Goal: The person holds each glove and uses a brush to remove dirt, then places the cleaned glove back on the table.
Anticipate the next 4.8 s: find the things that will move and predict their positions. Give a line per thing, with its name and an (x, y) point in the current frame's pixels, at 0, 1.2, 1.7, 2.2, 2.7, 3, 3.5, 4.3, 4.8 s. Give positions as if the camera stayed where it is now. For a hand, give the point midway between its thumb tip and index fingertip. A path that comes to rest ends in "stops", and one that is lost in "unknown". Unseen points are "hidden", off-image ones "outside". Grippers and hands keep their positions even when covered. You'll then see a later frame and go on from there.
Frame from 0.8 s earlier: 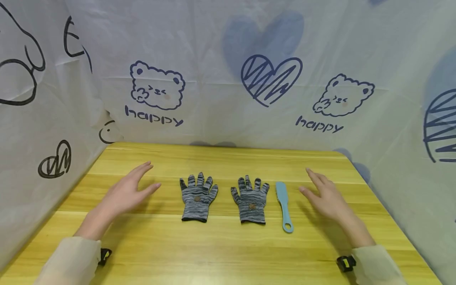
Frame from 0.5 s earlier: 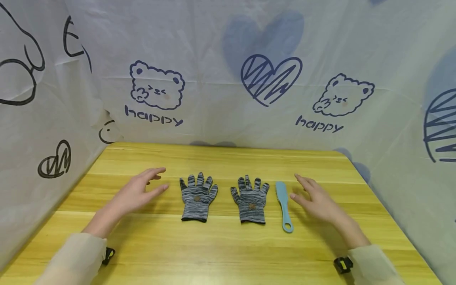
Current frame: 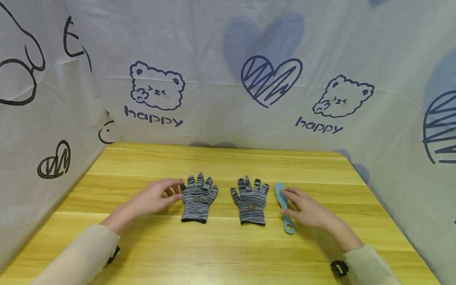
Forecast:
grey striped knit glove: (197, 199) (200, 204) (196, 204) (195, 203) (194, 201) (193, 200) (193, 197) (188, 173) (191, 163)
light blue brush: (284, 206) (289, 204) (289, 204) (289, 204) (290, 204) (291, 202) (293, 193) (284, 167) (264, 158)
small brown dirt clump: (197, 199) (200, 203) (196, 202) (196, 201) (194, 199) (193, 200) (193, 195) (188, 169) (191, 159)
left hand: (184, 187) (194, 200) (192, 196) (188, 191) (189, 193) (188, 195) (187, 189) (183, 168) (186, 160)
right hand: (276, 196) (279, 199) (279, 199) (279, 199) (279, 199) (282, 196) (286, 188) (279, 165) (260, 159)

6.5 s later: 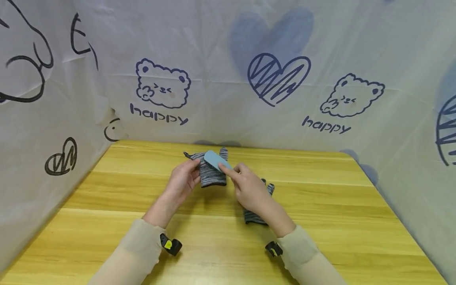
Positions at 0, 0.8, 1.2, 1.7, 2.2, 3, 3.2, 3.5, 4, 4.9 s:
light blue brush: (226, 169) (228, 168) (230, 163) (230, 168) (234, 162) (233, 166) (236, 162) (231, 167) (234, 165) (234, 167)
right hand: (225, 170) (228, 170) (229, 165) (228, 169) (231, 164) stops

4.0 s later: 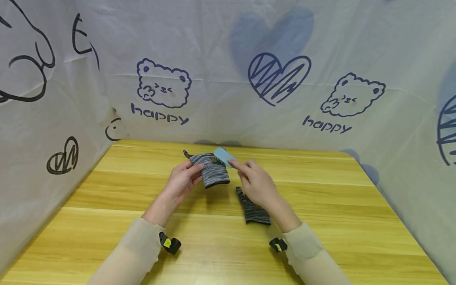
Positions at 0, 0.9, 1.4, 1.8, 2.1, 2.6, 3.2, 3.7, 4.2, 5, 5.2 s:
light blue brush: (234, 165) (235, 166) (232, 166) (237, 165) (240, 161) (238, 165) (247, 165) (229, 166) (228, 168) stops
right hand: (232, 164) (231, 165) (229, 165) (234, 165) (237, 161) (235, 165) (242, 164) (227, 167) (224, 168) stops

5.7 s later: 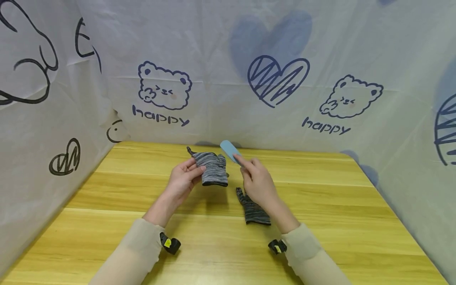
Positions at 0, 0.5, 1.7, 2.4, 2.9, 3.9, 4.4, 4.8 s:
grey striped knit glove: (213, 168) (210, 165) (210, 165) (212, 169) (215, 172) (225, 170) (229, 159) (224, 161)
light blue brush: (239, 160) (236, 166) (244, 168) (231, 166) (227, 170) (237, 161) (246, 154) (243, 156)
left hand: (203, 161) (202, 158) (203, 158) (206, 162) (208, 164) (214, 164) (223, 172) (228, 179)
right hand: (235, 161) (232, 165) (240, 165) (221, 173) (214, 180) (234, 164) (243, 157) (241, 159)

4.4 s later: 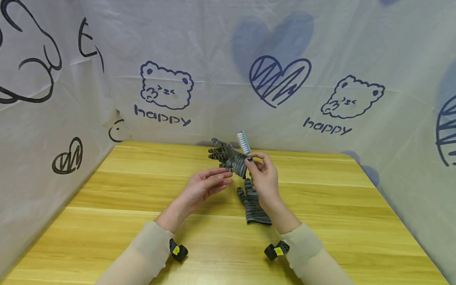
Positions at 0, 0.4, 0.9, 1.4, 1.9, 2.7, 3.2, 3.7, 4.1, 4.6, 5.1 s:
grey striped knit glove: (231, 158) (226, 160) (224, 158) (217, 161) (215, 162) (214, 166) (213, 167) (215, 165) (217, 167) (216, 170) (218, 167)
light blue brush: (248, 154) (244, 155) (243, 158) (234, 165) (243, 158) (226, 169) (226, 169) (233, 164) (233, 160) (227, 169) (234, 165)
left hand: (224, 171) (229, 178) (220, 167) (214, 165) stops
right hand: (245, 157) (242, 159) (240, 161) (232, 167) (242, 155) (223, 170) (223, 170) (231, 165) (232, 162) (226, 169) (232, 165)

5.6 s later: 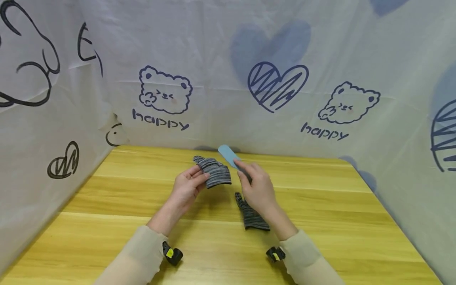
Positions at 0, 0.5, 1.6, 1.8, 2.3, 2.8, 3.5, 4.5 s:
grey striped knit glove: (216, 172) (214, 173) (214, 171) (213, 171) (212, 170) (215, 187) (200, 203) (199, 206)
light blue brush: (237, 163) (229, 171) (235, 168) (235, 171) (242, 170) (265, 169) (271, 171) (272, 172)
left hand: (207, 168) (208, 168) (207, 167) (208, 168) (205, 165) (207, 178) (192, 191) (190, 189)
right hand: (234, 165) (227, 171) (234, 168) (232, 170) (239, 168) (261, 169) (267, 170) (268, 171)

